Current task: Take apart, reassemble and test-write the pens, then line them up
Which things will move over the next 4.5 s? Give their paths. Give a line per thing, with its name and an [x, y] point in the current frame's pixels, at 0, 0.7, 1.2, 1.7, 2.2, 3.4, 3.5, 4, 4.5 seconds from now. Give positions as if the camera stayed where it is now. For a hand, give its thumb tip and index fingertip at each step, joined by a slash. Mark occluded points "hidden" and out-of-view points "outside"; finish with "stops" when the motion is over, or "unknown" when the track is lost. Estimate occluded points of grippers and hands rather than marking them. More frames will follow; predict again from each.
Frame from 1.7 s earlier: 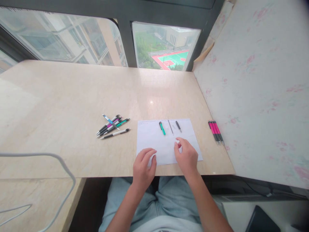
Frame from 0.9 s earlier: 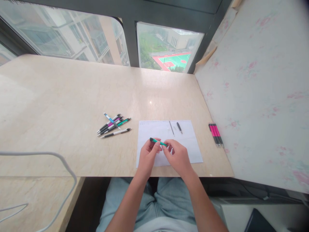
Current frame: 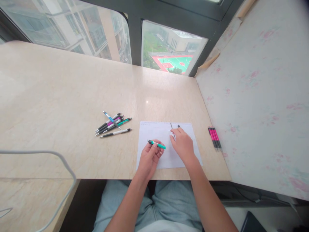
right hand: [173, 136]/[171, 132] [171, 132]/[170, 133] [169, 151]/[169, 151] [171, 153]/[169, 152] [171, 153]/[168, 153] [169, 152]/[166, 153] [169, 152]/[167, 153] [169, 152]/[166, 153] [173, 148]/[171, 148]

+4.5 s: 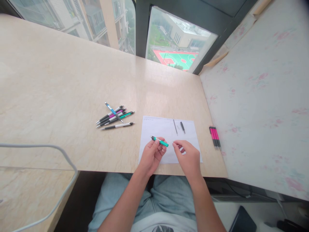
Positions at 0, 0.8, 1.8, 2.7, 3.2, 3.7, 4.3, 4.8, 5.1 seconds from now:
green pen barrel: [160, 141] [151, 138] [157, 140] [159, 142] stops
thin ink refill: [175, 126] [171, 128] [181, 149] [174, 149] stops
left hand: [159, 140]/[163, 140] [149, 134]/[155, 136] [159, 140]/[160, 138] [162, 143]/[164, 142] stops
right hand: [176, 144]/[173, 144] [177, 135]/[175, 134] [195, 155]/[192, 156] [182, 152]/[181, 157] [183, 154]/[186, 162] [181, 152]/[181, 162] [180, 153]/[179, 157] stops

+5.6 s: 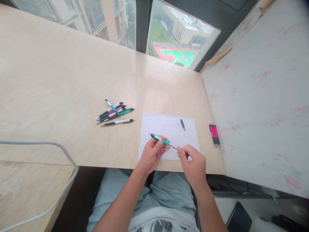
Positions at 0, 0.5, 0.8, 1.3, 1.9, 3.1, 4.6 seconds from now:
thin ink refill: [173, 147] [172, 144] [173, 141] [174, 139] [174, 140] [175, 142] [172, 140]
small metal spring: [178, 124] [178, 124] [179, 128] [182, 134] [187, 144] [183, 144] [177, 141]
right hand: [179, 149]/[180, 158] [181, 136]/[179, 135] [180, 126]/[177, 121] [181, 134]/[180, 134] [188, 145]/[188, 144] [183, 145]/[183, 144] [178, 144]/[178, 139]

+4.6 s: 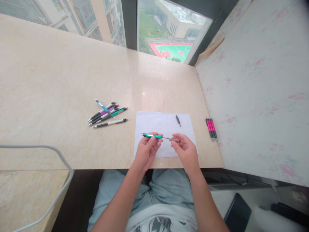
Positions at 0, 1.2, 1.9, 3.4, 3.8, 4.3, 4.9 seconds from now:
green pen barrel: [152, 136] [154, 136] [156, 137] [156, 137] [159, 140] stops
black pen grip section: [178, 121] [191, 145] [182, 144] [174, 142] [177, 145] [176, 144] [175, 144]
left hand: [156, 137]/[157, 135] [158, 137]/[159, 135] [159, 138]/[159, 136] [160, 138]/[160, 137] [164, 142]/[165, 140] stops
right hand: [173, 141]/[173, 136] [198, 149]/[197, 145] [189, 147]/[187, 144] [181, 146]/[179, 146] [184, 145]/[184, 157] [181, 145]/[181, 155] [181, 144]/[179, 152]

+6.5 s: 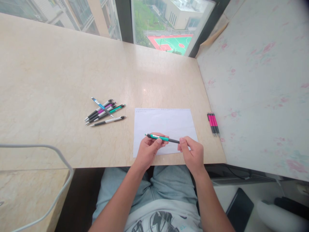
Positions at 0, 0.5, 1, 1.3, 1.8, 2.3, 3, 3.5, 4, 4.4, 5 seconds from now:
green pen barrel: [157, 137] [157, 137] [157, 135] [165, 134] [211, 141] [215, 144] [215, 145] [217, 145] [215, 145] [210, 147] [200, 140]
black pen grip section: [175, 141] [173, 141] [171, 143] [168, 154] [193, 153] [191, 153] [192, 154] [193, 154] [191, 154] [191, 154] [176, 137]
left hand: [162, 138]/[164, 136] [162, 138]/[163, 136] [162, 138]/[163, 135] [169, 144]/[168, 141] [139, 129]/[140, 128] [141, 133]/[142, 132] [141, 132]/[142, 132] [141, 133]/[142, 132] [141, 133]/[142, 132] [141, 133]/[143, 133] [147, 136]/[148, 127]
right hand: [181, 140]/[180, 151] [181, 141]/[179, 148] [177, 143]/[179, 156] [175, 143]/[171, 140] [219, 138]/[212, 143] [224, 141]/[215, 151] [223, 141]/[215, 151] [228, 141]/[217, 152] [222, 141]/[215, 151] [218, 142]/[214, 140] [184, 129]/[179, 136]

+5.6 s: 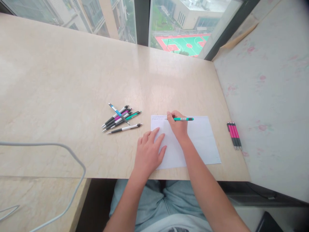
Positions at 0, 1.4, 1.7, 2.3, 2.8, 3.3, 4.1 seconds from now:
green pen barrel: [183, 119] [182, 119] [182, 118] [182, 119] [197, 114] [202, 133] [201, 132]
black pen grip section: [171, 119] hidden hidden hidden [180, 120] [193, 148] [192, 148]
right hand: [168, 112]/[171, 121] [168, 112]/[172, 121] [168, 112]/[172, 121] [169, 112]/[172, 121] [181, 108]/[179, 111] [198, 133]/[203, 125] [200, 135]/[203, 124]

